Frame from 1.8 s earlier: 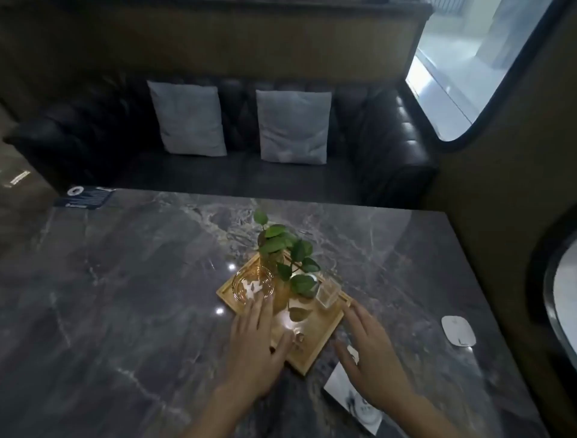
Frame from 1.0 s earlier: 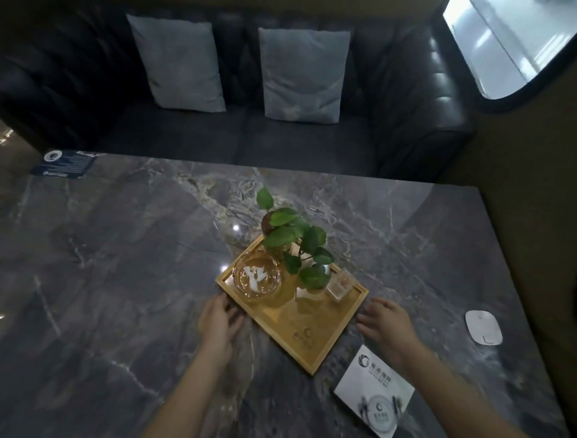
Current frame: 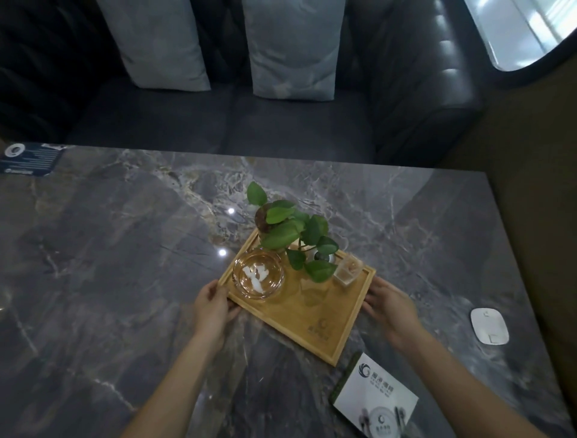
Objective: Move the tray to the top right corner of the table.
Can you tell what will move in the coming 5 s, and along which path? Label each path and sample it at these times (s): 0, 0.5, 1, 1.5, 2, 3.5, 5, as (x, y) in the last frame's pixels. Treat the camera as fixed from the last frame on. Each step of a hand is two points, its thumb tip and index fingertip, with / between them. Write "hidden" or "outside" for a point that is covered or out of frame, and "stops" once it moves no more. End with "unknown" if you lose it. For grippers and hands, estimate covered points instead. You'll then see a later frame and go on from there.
wooden tray with plant and ashtray: (299, 287) (317, 278) (331, 267) (335, 264) (360, 259) (429, 250) (431, 241)
left hand: (226, 283)/(226, 279) (252, 292)/(246, 286) (266, 295)/(264, 294) (270, 294)/(271, 294) (299, 290)/(299, 291) (371, 283)/(370, 281) (384, 243)/(381, 244)
right hand: (371, 296)/(361, 278) (377, 302)/(367, 284) (390, 306)/(383, 290) (395, 301)/(390, 288) (424, 295)/(418, 285) (490, 283)/(481, 276) (492, 238)/(489, 225)

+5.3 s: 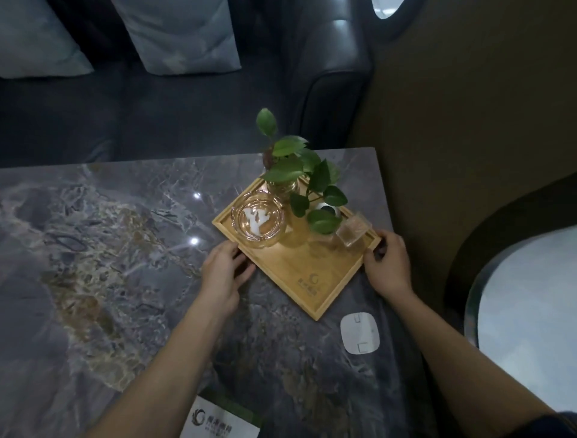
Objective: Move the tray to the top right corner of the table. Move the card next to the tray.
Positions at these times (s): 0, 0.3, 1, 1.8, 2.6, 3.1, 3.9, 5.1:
wooden tray with plant and ashtray: (298, 239) (313, 237) (328, 242) (334, 245) (335, 245) (349, 245) (357, 244) (354, 247)
left hand: (239, 243)/(242, 239) (257, 230)/(260, 219) (283, 220)/(279, 207) (291, 258)/(284, 228) (290, 281)/(289, 263) (309, 283)/(305, 257) (317, 289)/(319, 257) outside/(209, 421)
right hand: (367, 247)/(372, 232) (374, 269)/(384, 255) (372, 295)/(389, 288) (374, 307)/(393, 300) (326, 323)/(322, 310) (349, 322)/(345, 314) (347, 324)/(344, 309) outside/(227, 433)

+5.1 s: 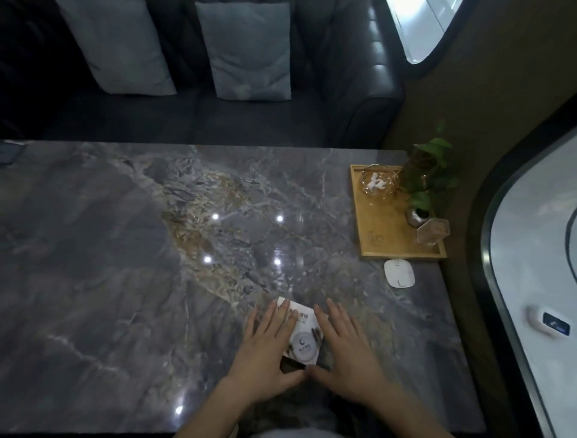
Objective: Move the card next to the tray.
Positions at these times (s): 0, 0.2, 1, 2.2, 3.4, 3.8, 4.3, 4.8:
white printed card box: (300, 331) (300, 331) (301, 331) (320, 323) (401, 315) (416, 316) (428, 314) (431, 308)
left hand: (311, 367)/(296, 306) (303, 375)/(294, 315) (290, 348)/(300, 305) (312, 358)/(307, 284) (396, 319)/(379, 303) (411, 316)/(410, 304) (424, 306)/(424, 294) (422, 306)/(416, 296)
right hand: (306, 363)/(318, 301) (293, 369)/(310, 308) (298, 354)/(305, 310) (337, 322)/(344, 309) (430, 332)/(421, 323) (443, 337)/(434, 346) (444, 336)/(437, 348) (445, 335)/(441, 340)

